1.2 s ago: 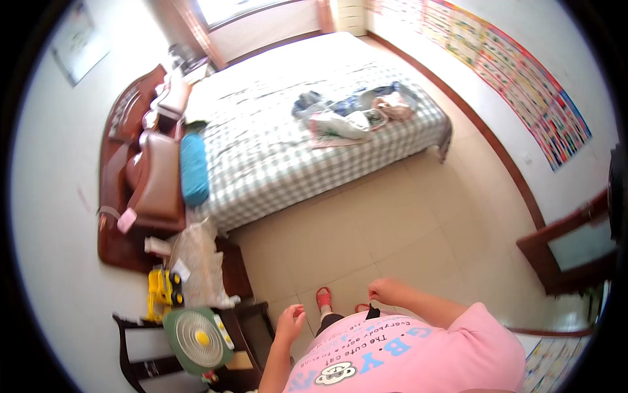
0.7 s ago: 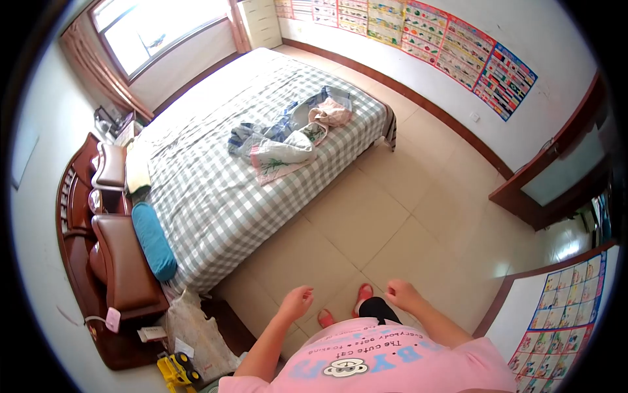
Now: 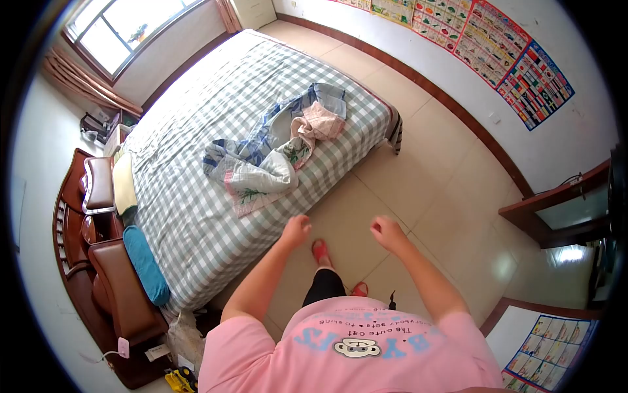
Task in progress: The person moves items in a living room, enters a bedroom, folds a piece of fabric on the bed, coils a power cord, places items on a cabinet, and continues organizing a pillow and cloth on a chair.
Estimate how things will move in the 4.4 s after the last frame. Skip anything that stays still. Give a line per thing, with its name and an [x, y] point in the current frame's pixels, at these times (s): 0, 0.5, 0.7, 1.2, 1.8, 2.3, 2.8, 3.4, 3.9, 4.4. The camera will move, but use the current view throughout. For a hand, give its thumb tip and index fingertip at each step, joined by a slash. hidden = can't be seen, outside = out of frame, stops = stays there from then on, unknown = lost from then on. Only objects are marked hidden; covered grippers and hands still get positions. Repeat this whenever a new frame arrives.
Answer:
pink and white printed cloth: [289, 157] [291, 151] [293, 151] [287, 145] [260, 118] [301, 75] [450, 60] hidden hidden hidden
left hand: [309, 227]/[307, 220] [289, 159]/[287, 153] [291, 152]/[287, 148] [262, 153]/[263, 152] [227, 134]/[225, 130] [339, 74]/[343, 75] [449, 78]/[458, 85] [508, 85]/[512, 93] [560, 165]/[561, 169] [586, 218]/[586, 221]
right hand: [374, 229]/[376, 226] [316, 135]/[315, 132] [308, 129]/[306, 126] [306, 111]/[309, 112] [293, 96]/[294, 90] [312, 107]/[310, 105] [461, 64]/[462, 57] [509, 116]/[508, 118] [561, 210]/[560, 211] [583, 251]/[582, 252]

